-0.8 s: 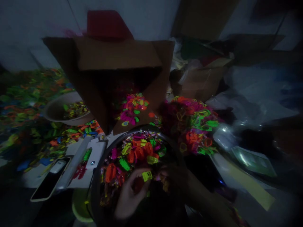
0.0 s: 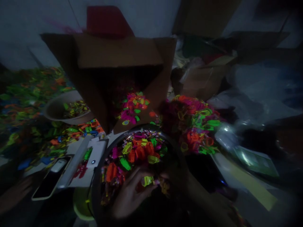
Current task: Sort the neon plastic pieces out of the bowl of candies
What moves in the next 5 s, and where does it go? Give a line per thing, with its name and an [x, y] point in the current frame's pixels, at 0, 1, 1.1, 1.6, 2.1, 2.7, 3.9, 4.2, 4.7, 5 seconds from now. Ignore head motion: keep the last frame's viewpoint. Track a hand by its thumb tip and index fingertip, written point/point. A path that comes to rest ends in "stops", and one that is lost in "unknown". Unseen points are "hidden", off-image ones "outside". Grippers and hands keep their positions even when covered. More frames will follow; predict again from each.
green plastic shell: hidden hidden hidden hidden hidden hidden hidden [141, 176] [146, 181] [149, 187]
left hand: [154, 184]/[153, 178] [138, 189]/[149, 181] [138, 188]/[150, 178] [151, 185]/[147, 183] [150, 183]/[147, 184] [151, 185]/[155, 181] unknown

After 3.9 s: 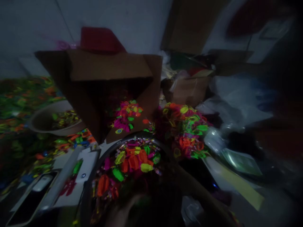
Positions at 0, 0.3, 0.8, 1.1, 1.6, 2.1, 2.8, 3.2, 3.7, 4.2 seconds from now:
green plastic shell: hidden [133, 187] [139, 191] [141, 198] [137, 194] hidden hidden hidden hidden hidden
green plastic shell: [157, 158] [157, 158] [157, 158] [157, 158] [157, 158] [157, 158] [157, 158] [157, 165] [158, 173] [152, 176]
right hand: [162, 168]/[161, 168] [155, 194]/[150, 183] [149, 196]/[145, 184] [151, 201]/[151, 189] [155, 199]/[154, 204] [156, 196]/[155, 192] [169, 193]/[167, 193] [201, 145]/[203, 142] [176, 174]/[168, 167] [168, 181]/[158, 177]

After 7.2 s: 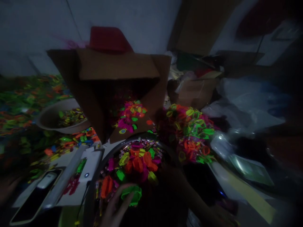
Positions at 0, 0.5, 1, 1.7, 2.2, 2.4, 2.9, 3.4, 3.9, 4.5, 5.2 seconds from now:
green plastic shell: [132, 195] [130, 193] [141, 195] [143, 203] [142, 212] hidden hidden hidden hidden hidden hidden
left hand: [132, 193]/[133, 187] [137, 194]/[133, 191] [147, 197]/[142, 191] [139, 198]/[149, 193] [135, 203]/[148, 202] [132, 211]/[140, 195] [99, 193]/[99, 187] [111, 189]/[106, 185] stops
right hand: [161, 176]/[159, 169] [160, 177]/[158, 174] [158, 195]/[152, 187] [158, 204]/[154, 200] [157, 215]/[153, 203] [172, 182]/[170, 175] [168, 177]/[169, 171] [144, 209]/[145, 199] [144, 214]/[144, 202] outside/[136, 215] outside/[135, 216]

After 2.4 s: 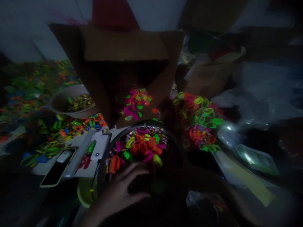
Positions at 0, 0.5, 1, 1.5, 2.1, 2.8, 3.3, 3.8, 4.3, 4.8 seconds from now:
orange plastic shell: [115, 164] [115, 164] [115, 164] [115, 164] [115, 164] [115, 164] [115, 164] [114, 165] [118, 172] [136, 169]
handful of small candy-like sticks: hidden hidden hidden hidden hidden hidden hidden hidden [149, 171] [159, 169]
left hand: [138, 184]/[146, 172] [109, 168]/[108, 164] [119, 166]/[114, 163] [119, 166]/[115, 163] [119, 167]/[115, 164] [118, 166]/[115, 163] [118, 167]/[114, 163] [117, 167]/[114, 166] [127, 170]/[123, 172] [141, 171]/[144, 166]
right hand: [176, 163]/[174, 157] [172, 159]/[173, 154] [149, 185]/[150, 176] [148, 188]/[149, 179] [141, 200]/[141, 188] [141, 198]/[140, 189] [142, 196]/[141, 187] [134, 200]/[133, 190] [139, 179]/[137, 173] [153, 170]/[149, 165]

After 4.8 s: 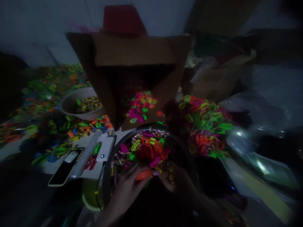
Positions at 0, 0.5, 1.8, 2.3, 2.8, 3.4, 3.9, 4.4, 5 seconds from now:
handful of small candy-like sticks: [165, 174] [166, 186] hidden hidden [166, 162] [158, 185] [152, 190] hidden hidden
left hand: [147, 176]/[150, 171] [152, 175]/[154, 169] [165, 181]/[164, 187] [123, 174]/[125, 162] unknown
right hand: [159, 175]/[156, 170] [167, 186]/[159, 171] [178, 202]/[171, 188] unknown

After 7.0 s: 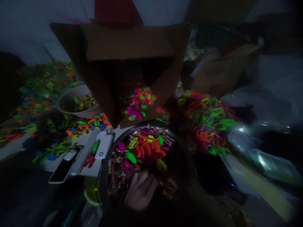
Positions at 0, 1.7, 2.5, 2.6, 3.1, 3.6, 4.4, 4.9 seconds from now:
green plastic shell: [145, 176] [145, 176] [145, 176] [145, 176] [146, 179] [148, 183] [150, 186] [147, 189]
handful of small candy-like sticks: [169, 188] hidden hidden hidden hidden [168, 190] [169, 203] [166, 207]
left hand: [152, 181]/[158, 180] [138, 180]/[143, 168] [135, 176]/[142, 171] [135, 178]/[143, 173] [151, 180]/[153, 176] [154, 187]/[151, 183] [157, 192]/[154, 185] [152, 192]/[154, 186]

